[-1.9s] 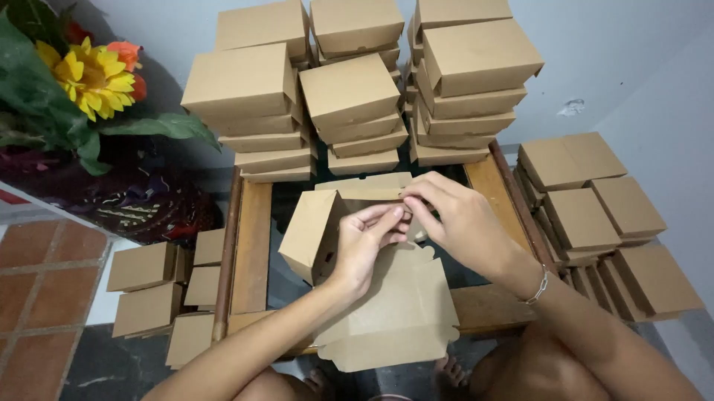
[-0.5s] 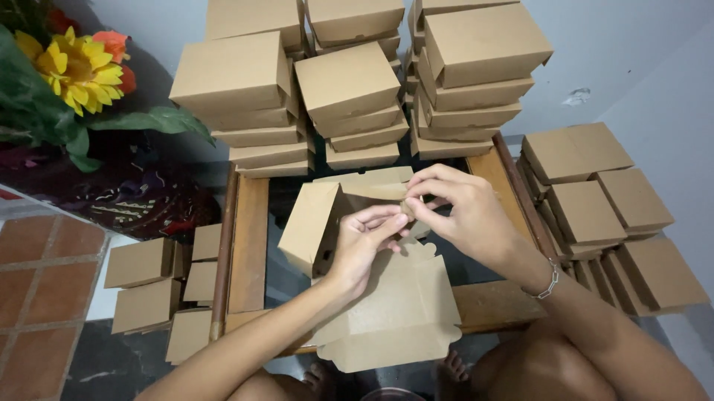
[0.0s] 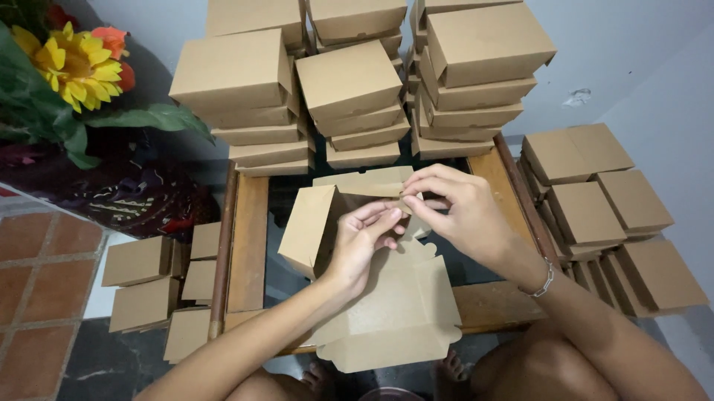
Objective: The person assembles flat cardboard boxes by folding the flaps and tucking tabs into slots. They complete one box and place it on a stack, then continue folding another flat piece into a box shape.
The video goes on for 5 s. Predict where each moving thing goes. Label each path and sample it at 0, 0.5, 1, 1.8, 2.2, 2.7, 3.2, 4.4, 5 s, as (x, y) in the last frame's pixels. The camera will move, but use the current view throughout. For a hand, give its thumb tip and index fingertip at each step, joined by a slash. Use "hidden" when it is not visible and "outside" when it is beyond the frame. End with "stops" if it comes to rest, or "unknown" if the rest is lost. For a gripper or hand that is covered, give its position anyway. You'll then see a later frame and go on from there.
brown cardboard box: (348, 225) (349, 225) (347, 225) (346, 226) (346, 240) (370, 261) (369, 262) (384, 268) (375, 265)
left hand: (401, 210)/(404, 202) (402, 210)/(404, 202) (403, 213)/(401, 205) (393, 211)/(391, 206) (436, 292)/(427, 195) (389, 234)/(376, 202) (373, 220)/(360, 186) (376, 216)/(376, 212) (374, 226)/(380, 204)
right hand: (409, 195)/(406, 196) (409, 197)/(406, 199) (405, 198)/(402, 199) (396, 217)/(396, 212) (408, 201)/(403, 201) (399, 216)/(398, 224) (402, 219)/(408, 225) (381, 219)/(379, 213) (390, 212)/(391, 209)

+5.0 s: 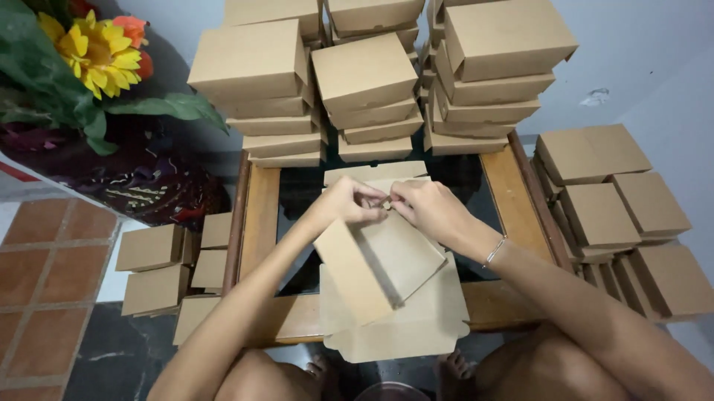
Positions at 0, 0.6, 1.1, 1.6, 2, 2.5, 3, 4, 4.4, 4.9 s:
brown cardboard box: (382, 258) (381, 258) (383, 256) (380, 230) (381, 222) (381, 227) (370, 212) (373, 221) stops
left hand: (382, 219)/(389, 197) (382, 211)/(390, 207) (383, 211)/(392, 206) (313, 150)/(361, 171) (307, 235)/(336, 160) (338, 294)/(352, 195) (346, 241)/(319, 171) (351, 264)/(343, 191) (362, 260)/(356, 199) (379, 259)/(375, 200)
right hand: (398, 206)/(400, 203) (392, 210)/(395, 210) (397, 204)/(403, 209) (414, 188)/(419, 198) (418, 187)/(422, 198) (406, 189)/(409, 186) (415, 278)/(395, 182) (418, 282)/(393, 178) (401, 288)/(374, 179) (401, 289)/(373, 184)

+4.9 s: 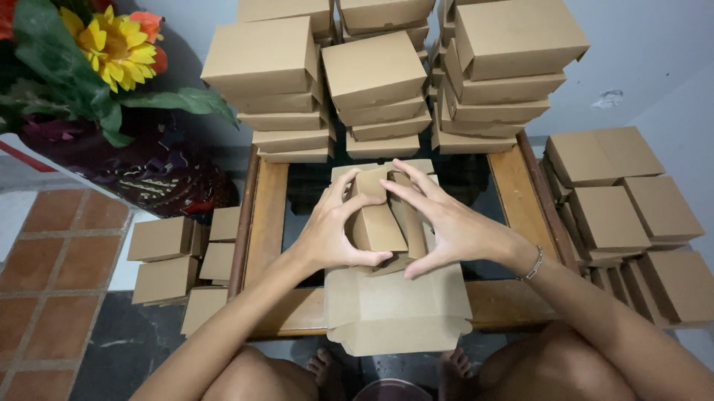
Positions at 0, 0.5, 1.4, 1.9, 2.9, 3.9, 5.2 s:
brown cardboard box: (386, 221) (388, 222) (389, 224) (389, 222) (385, 196) (388, 191) (398, 180)
left hand: (385, 258)/(382, 199) (387, 264)/(387, 208) (399, 263)/(395, 209) (401, 271)/(394, 183) (363, 189)/(343, 170) (370, 197)/(369, 175) (366, 210)/(339, 149)
right hand: (406, 289)/(381, 184) (405, 288)/(387, 170) (407, 285)/(393, 168) (405, 285)/(392, 169) (422, 206)/(432, 147) (422, 200)/(425, 152) (439, 190)/(448, 141)

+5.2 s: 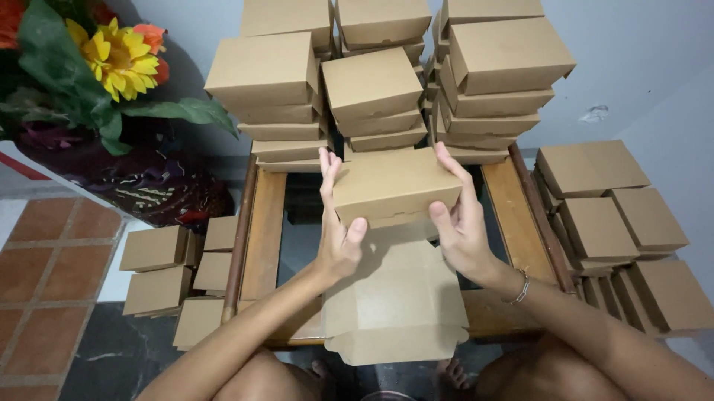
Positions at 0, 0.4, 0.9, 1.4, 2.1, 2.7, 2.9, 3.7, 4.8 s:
brown cardboard box: (395, 187) (396, 202) (389, 216) (384, 215) (384, 211) (388, 204) (393, 187) (383, 68) (380, 67)
flat cardboard box blank: (393, 267) (393, 267) (393, 267) (393, 267) (393, 267) (393, 267) (393, 267) (393, 267) (384, 251)
left hand: (364, 216)/(339, 158) (383, 239)/(360, 172) (376, 258)/(357, 187) (361, 257)/(350, 187) (365, 249)/(369, 206) (364, 238)/(368, 202) (363, 228)/(362, 190) (341, 102)/(351, 75) (382, 209)/(383, 175)
right hand: (434, 197)/(442, 151) (410, 238)/(418, 197) (377, 254)/(370, 200) (394, 247)/(374, 212) (405, 244)/(404, 190) (414, 238)/(409, 198) (423, 225)/(420, 189) (416, 90)/(413, 68) (397, 197)/(396, 175)

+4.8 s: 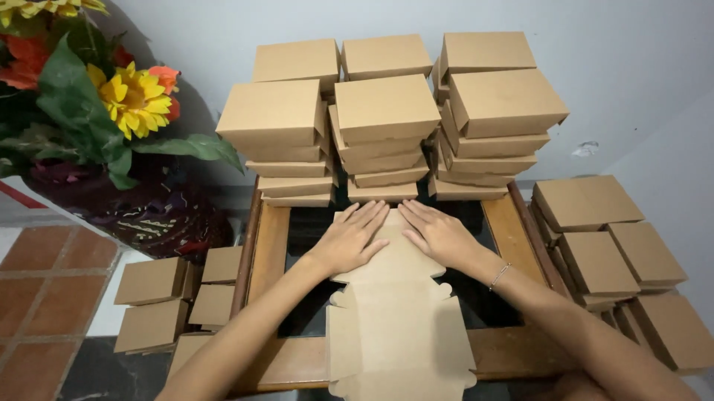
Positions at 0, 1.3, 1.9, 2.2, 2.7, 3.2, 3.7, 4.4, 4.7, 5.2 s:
left hand: (389, 244)/(389, 210) (363, 227)/(372, 216) (353, 229)/(364, 230) (350, 236)/(360, 239) (356, 243)/(361, 238) (361, 238)/(362, 236) (354, 237)/(356, 224) (354, 239)/(349, 218) (355, 241)/(349, 219) (352, 241)/(354, 223)
right hand: (403, 233)/(401, 210) (407, 232)/(401, 216) (418, 231)/(411, 230) (415, 237)/(412, 236) (414, 245)/(418, 241) (413, 235)/(405, 230) (412, 239)/(405, 228) (375, 248)/(368, 230) (359, 257)/(354, 234) (378, 250)/(373, 231)

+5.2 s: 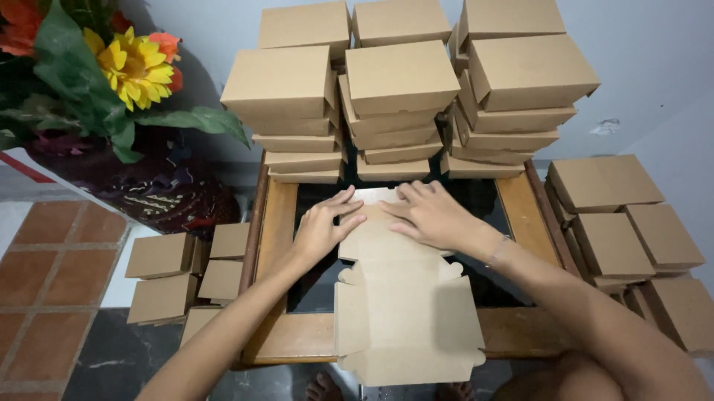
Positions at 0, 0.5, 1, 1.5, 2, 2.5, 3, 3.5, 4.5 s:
flat cardboard box blank: (402, 272) (402, 272) (402, 271) (404, 272) (405, 268) (406, 261) (407, 236) (402, 248) (401, 254)
left hand: (363, 220)/(365, 202) (363, 222)/(364, 205) (367, 209)/(363, 204) (363, 201)/(359, 205) (364, 178)/(369, 189) (369, 187)/(372, 200) (375, 212)/(375, 206) (380, 207)/(379, 188) (393, 177)/(403, 207)
right hand: (390, 230)/(385, 210) (429, 223)/(432, 210) (435, 211)/(438, 206) (443, 196)/(446, 200) (458, 174)/(453, 178) (444, 185)/(442, 186) (446, 189)/(467, 155) (400, 279)/(393, 241) (399, 290)/(386, 245)

